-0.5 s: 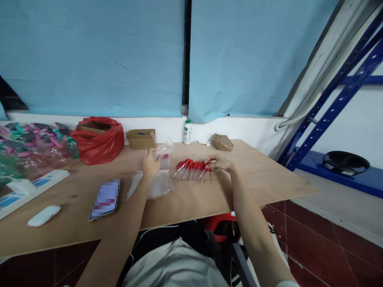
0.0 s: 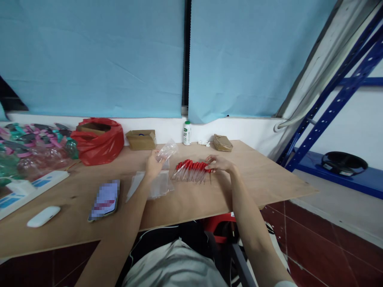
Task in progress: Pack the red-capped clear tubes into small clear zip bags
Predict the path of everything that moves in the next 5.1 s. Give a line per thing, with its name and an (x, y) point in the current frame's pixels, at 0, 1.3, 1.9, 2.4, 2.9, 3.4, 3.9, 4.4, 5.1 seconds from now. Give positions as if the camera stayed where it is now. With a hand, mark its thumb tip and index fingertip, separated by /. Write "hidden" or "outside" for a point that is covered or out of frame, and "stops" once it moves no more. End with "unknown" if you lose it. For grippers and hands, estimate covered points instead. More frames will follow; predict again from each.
clear zip bag: (167, 151) (181, 158) (183, 166) (186, 169) (182, 173) (181, 175) (180, 176) (179, 175) (180, 170)
left hand: (166, 157)/(161, 152) (177, 157)/(173, 159) (175, 156)/(172, 158) (177, 165)/(178, 163) (179, 159)/(179, 158) (181, 160)/(181, 162) (181, 158)/(181, 159) (181, 159)/(181, 160) (176, 154)/(175, 156)
right hand: (205, 170)/(207, 162) (191, 160)/(190, 155) (192, 156)/(193, 158) (193, 154)/(195, 157) (186, 158)/(188, 159) (185, 160)/(187, 159) (183, 162)/(184, 162) (183, 162)/(184, 163) (186, 159)/(189, 161)

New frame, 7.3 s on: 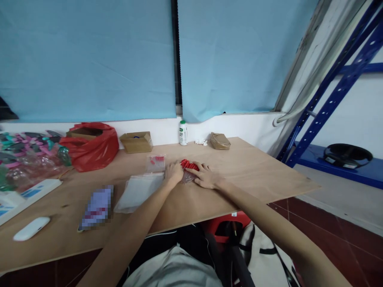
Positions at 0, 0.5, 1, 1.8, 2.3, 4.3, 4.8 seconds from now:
clear zip bag: (156, 163) (156, 163) (156, 163) (162, 165) (161, 164) hidden (166, 148)
small bunch of red-capped clear tubes: (157, 161) (157, 161) (157, 161) hidden hidden hidden (168, 148)
left hand: (181, 166)/(181, 164) (185, 163)/(190, 159) (183, 158)/(185, 159) (170, 158)/(167, 158) (176, 161)/(171, 161) unknown
right hand: (195, 179)/(186, 168) (185, 184)/(186, 169) (187, 186)/(190, 166) (186, 159)/(188, 152) (190, 154)/(191, 149) (199, 152)/(197, 148) (179, 144)/(179, 142)

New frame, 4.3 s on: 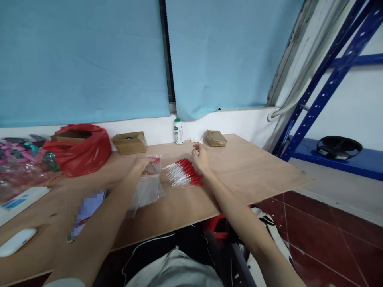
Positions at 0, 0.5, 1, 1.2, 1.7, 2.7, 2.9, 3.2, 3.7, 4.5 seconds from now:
clear zip bag: hidden (160, 149) (158, 153) (159, 154) (160, 155) (162, 155) (162, 152) (162, 151) (159, 153) (163, 156)
small bunch of red-capped clear tubes: hidden (162, 148) (160, 154) hidden hidden (165, 154) (166, 151) (165, 149) (162, 151) (170, 151)
right hand: (195, 151)/(193, 147) (173, 143)/(173, 141) (160, 151)/(163, 154) (158, 155)/(161, 156) (163, 156)/(163, 156) (172, 153)/(164, 148) (173, 151)/(166, 144) (171, 149)/(167, 142) (170, 150)/(168, 145) (168, 155)/(172, 147)

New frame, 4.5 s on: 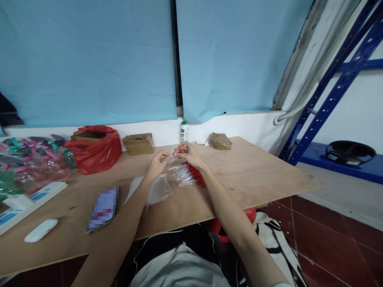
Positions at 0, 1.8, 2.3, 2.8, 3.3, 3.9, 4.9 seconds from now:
clear zip bag: (172, 156) (163, 151) (166, 151) (172, 155) (170, 155) (169, 164) (172, 168)
small bunch of red-capped clear tubes: (179, 151) (185, 165) hidden hidden hidden hidden hidden
left hand: (172, 156)/(168, 158) (164, 155)/(157, 145) (170, 156)/(167, 152) (168, 151)/(166, 152) (160, 146)/(162, 150) (171, 149)/(170, 149) (176, 152)/(176, 154)
right hand: (176, 155)/(180, 148) (191, 164)/(192, 162) (188, 154)/(189, 152) (184, 152)/(186, 149) (184, 152)/(185, 151) (178, 156)/(180, 157) (176, 155)/(178, 156)

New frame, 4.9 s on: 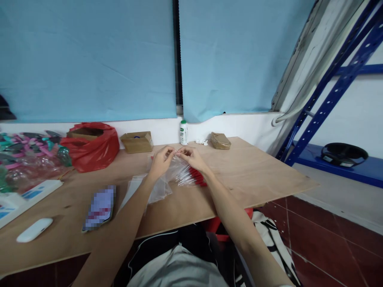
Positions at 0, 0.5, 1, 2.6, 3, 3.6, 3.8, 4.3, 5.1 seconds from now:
clear zip bag: (173, 167) (172, 168) (173, 166) (145, 199) stops
right hand: (176, 154)/(178, 155) (176, 154)/(178, 156) (177, 153)/(179, 154) (174, 158)/(171, 158) (174, 159)/(170, 158) (179, 152)/(177, 149) (178, 152)/(178, 153) (175, 154)/(174, 154) (174, 156)/(174, 157)

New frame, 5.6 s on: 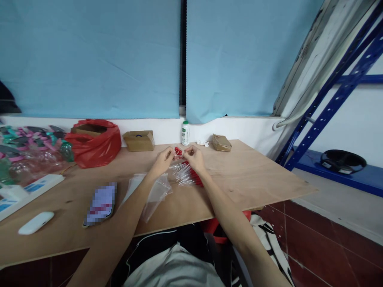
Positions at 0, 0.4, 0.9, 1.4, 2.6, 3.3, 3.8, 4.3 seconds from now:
clear zip bag: (178, 154) (179, 155) (176, 154) (174, 155) (173, 158) (169, 151) (169, 152) (183, 156)
small bunch of red-capped clear tubes: (178, 152) (179, 154) (178, 151) (177, 152) (181, 156) (189, 165) hidden hidden
left hand: (176, 152)/(175, 157) (177, 154)/(176, 158) (176, 158)/(174, 149) (174, 155)/(173, 154) (172, 154)/(171, 160) (169, 155)/(167, 147) (174, 158)/(168, 154) (187, 165)/(179, 156)
right hand: (183, 154)/(184, 153) (183, 151)/(183, 148) (184, 150)/(187, 150) (179, 157)/(177, 147) (178, 157)/(179, 154) (198, 171)/(198, 167) (196, 175)/(199, 169) (191, 162)/(192, 155)

